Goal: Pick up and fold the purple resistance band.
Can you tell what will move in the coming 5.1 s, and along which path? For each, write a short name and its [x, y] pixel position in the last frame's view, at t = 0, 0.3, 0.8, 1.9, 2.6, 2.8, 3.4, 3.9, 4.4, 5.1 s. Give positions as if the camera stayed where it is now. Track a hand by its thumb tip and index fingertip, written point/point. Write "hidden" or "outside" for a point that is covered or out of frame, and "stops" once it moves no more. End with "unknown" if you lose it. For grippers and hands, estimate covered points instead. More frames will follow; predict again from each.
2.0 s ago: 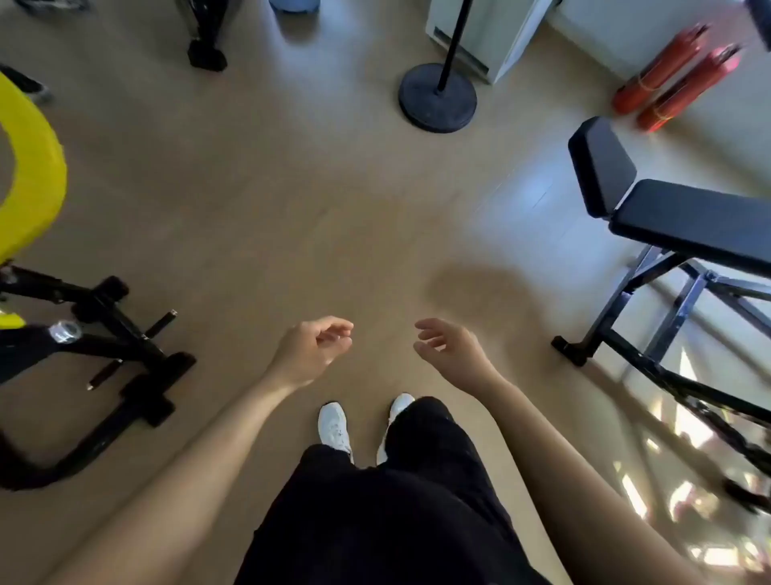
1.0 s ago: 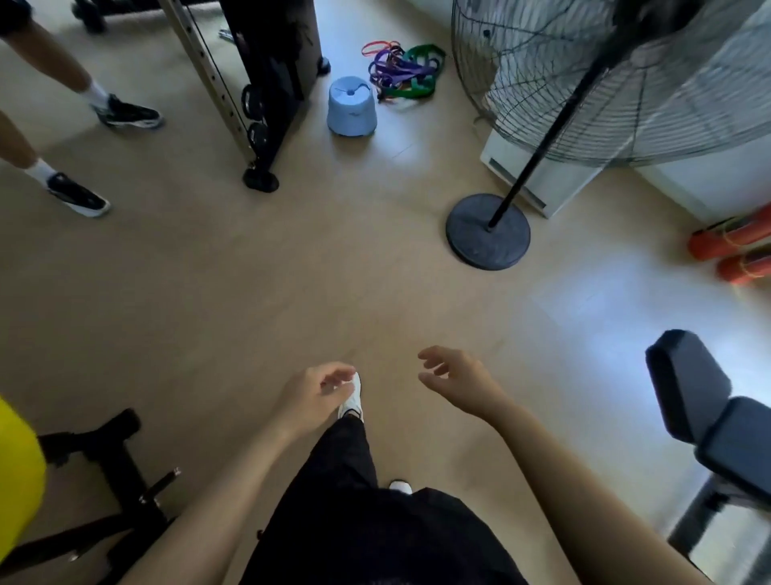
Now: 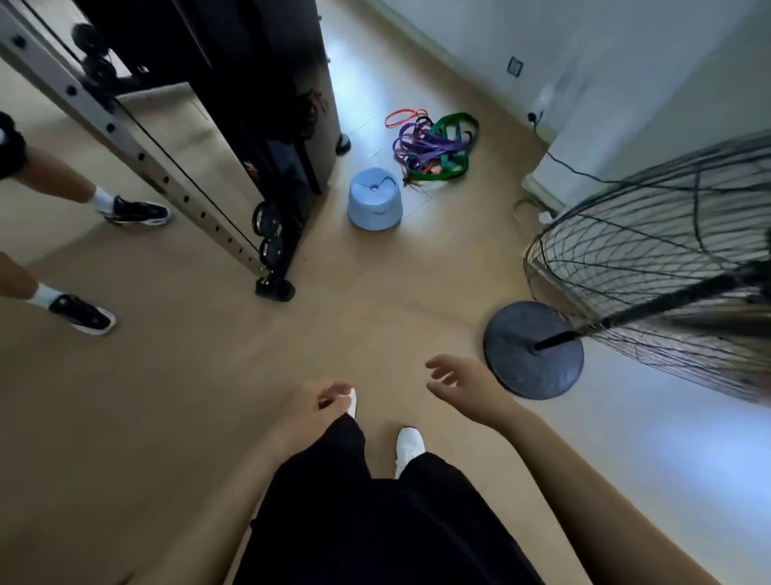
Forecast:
purple resistance band: [424, 146] [424, 146] [424, 146] [424, 146] [424, 146] [424, 146] [432, 147] [432, 133] [433, 91] [447, 45]
left hand: [344, 398]/[353, 392] [326, 298]/[335, 289] [372, 146]/[382, 142] outside/[478, 3] outside [437, 15]/[436, 25] [432, 128]/[434, 127] [434, 117]/[432, 117] [446, 37]/[447, 36] outside
right hand: [430, 383]/[428, 368] [409, 273]/[410, 266] [437, 159]/[440, 159] [526, 3]/[524, 7] outside [459, 37]/[457, 43] [442, 137]/[446, 135] [449, 127]/[451, 129] [459, 56]/[464, 53] outside

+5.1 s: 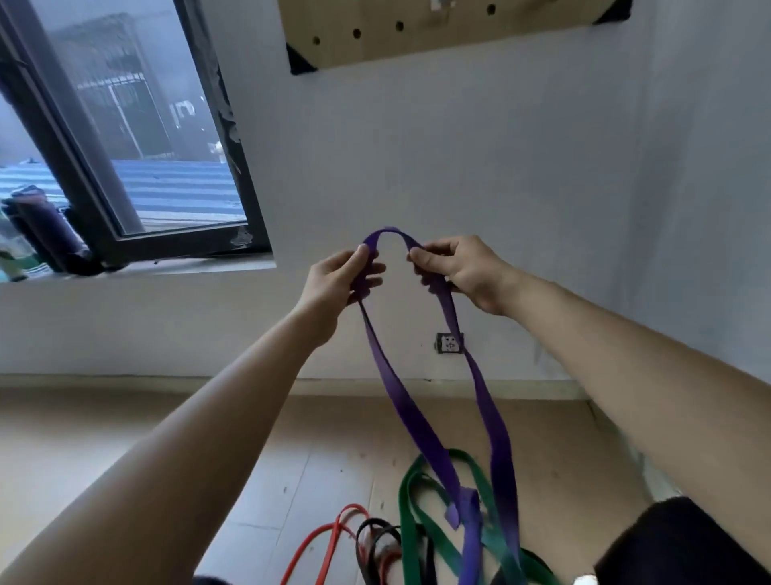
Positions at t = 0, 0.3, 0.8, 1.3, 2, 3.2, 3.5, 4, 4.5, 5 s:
purple resistance band: [416, 416] [407, 457] [427, 450] [415, 386] [442, 370] [447, 398] [450, 377] [461, 371] [454, 378] [420, 381]
left hand: [366, 249]/[377, 259] [368, 326]/[378, 340] [388, 326]/[378, 329] [357, 255]/[370, 263] [327, 274]/[339, 280] [416, 328]/[412, 324] [379, 299]/[371, 295] [381, 348]/[393, 319] [419, 326]/[416, 316] [414, 316]/[405, 313]
right hand: [411, 255]/[412, 267] [423, 334]/[425, 347] [409, 336]/[408, 332] [391, 344]/[389, 328] [421, 317]/[409, 310] [432, 355]/[418, 310] [438, 371]/[434, 357] [443, 335]/[426, 325] [437, 353]/[422, 331] [413, 354]/[410, 326]

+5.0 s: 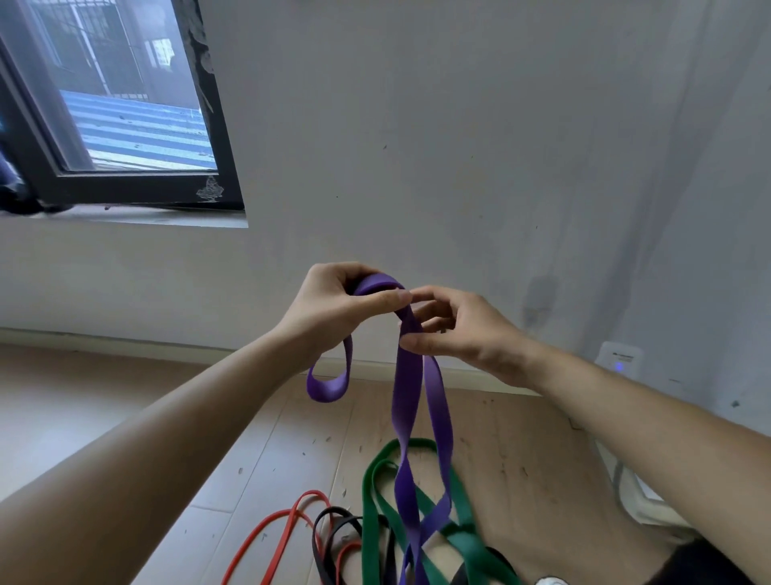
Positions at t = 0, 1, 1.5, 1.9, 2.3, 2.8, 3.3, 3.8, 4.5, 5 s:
purple resistance band: [410, 374] [430, 400] [416, 386] [437, 372] [426, 410] [430, 390] [456, 381] [445, 381] [443, 363] [429, 384]
left hand: [408, 295]/[397, 291] [406, 340]/[400, 318] [391, 281]/[385, 265] [352, 275]/[350, 274] [409, 313]/[408, 311] [384, 303]/[382, 291] [374, 284]/[378, 278] [414, 327]/[400, 315] [360, 283]/[353, 294] [416, 309]/[400, 311]
right hand: [402, 340]/[400, 307] [416, 357]/[398, 328] [385, 368]/[388, 341] [425, 321]/[423, 301] [404, 333]/[407, 306] [417, 348]/[410, 322] [440, 349]/[405, 322] [418, 334]/[403, 307] [422, 319]/[413, 315] [417, 320]/[398, 305]

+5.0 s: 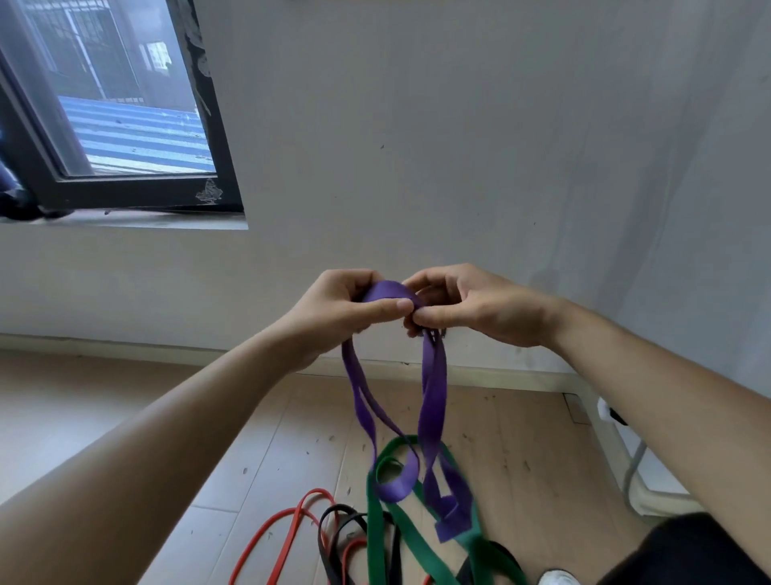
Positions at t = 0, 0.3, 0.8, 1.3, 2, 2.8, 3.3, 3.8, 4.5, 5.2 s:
purple resistance band: [430, 380] [401, 372] [386, 366] [396, 363] [422, 373] [422, 398] [404, 386] [442, 358] [397, 353] [348, 347]
left hand: [416, 306]/[401, 309] [392, 266]/[376, 277] [380, 280]/[371, 288] [379, 273]/[371, 285] [365, 282]/[365, 296] [398, 338]/[396, 334] [398, 310]/[390, 309] [380, 309]/[369, 318] [366, 276]/[360, 281] [340, 267]/[334, 268]
right hand: [417, 317]/[398, 303] [421, 351]/[406, 343] [394, 319]/[383, 313] [401, 314]/[381, 315] [410, 313]/[403, 294] [416, 327]/[414, 322] [400, 345]/[393, 327] [430, 304]/[421, 294] [426, 340]/[416, 331] [449, 331]/[445, 327]

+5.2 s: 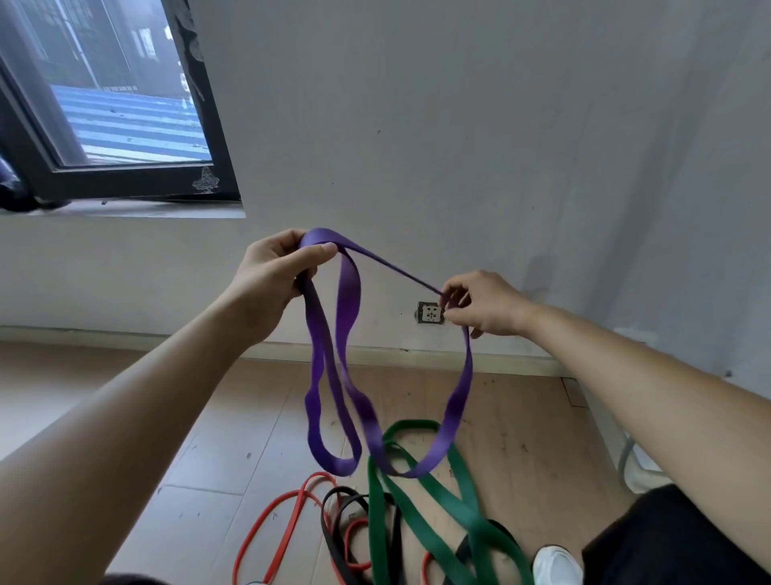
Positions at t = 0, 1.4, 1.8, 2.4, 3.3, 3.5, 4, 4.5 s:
purple resistance band: [346, 332] [386, 374] [407, 347] [374, 333] [376, 329] [354, 350] [365, 360] [337, 356]
left hand: [336, 251]/[330, 253] [373, 295]/[362, 290] [370, 253]/[364, 249] [322, 236]/[321, 238] [316, 254]/[312, 254] [310, 262]/[306, 264] [327, 311]/[325, 307] [332, 298]/[330, 305]
right hand: [446, 315]/[442, 311] [384, 310]/[380, 298] [421, 359]/[423, 355] [423, 354]/[427, 352] [455, 307]/[452, 317] [467, 295]/[483, 324] [484, 313]/[489, 308] [479, 316]/[475, 309]

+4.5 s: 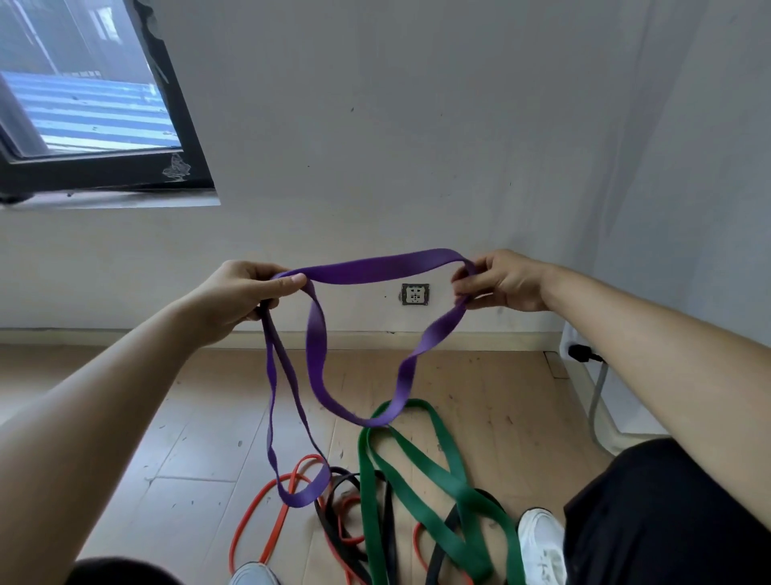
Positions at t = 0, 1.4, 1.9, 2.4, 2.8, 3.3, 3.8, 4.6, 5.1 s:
purple resistance band: [317, 338] [387, 343] [399, 354] [394, 340] [366, 280] [344, 305] [336, 307] [355, 304] [328, 345]
left hand: [306, 279]/[308, 287] [349, 290]/[340, 282] [357, 291]/[337, 293] [364, 255]/[357, 255] [308, 205]/[302, 215] [287, 206]/[281, 219] [266, 223]/[263, 237] [293, 229]/[293, 235] [355, 275]/[348, 271]
right hand: [457, 292]/[453, 285] [363, 324]/[356, 308] [394, 313]/[390, 308] [394, 328]/[384, 314] [409, 351]/[400, 338] [462, 346]/[451, 339] [465, 266]/[459, 291] [475, 345]/[455, 316] [346, 301]/[340, 277]

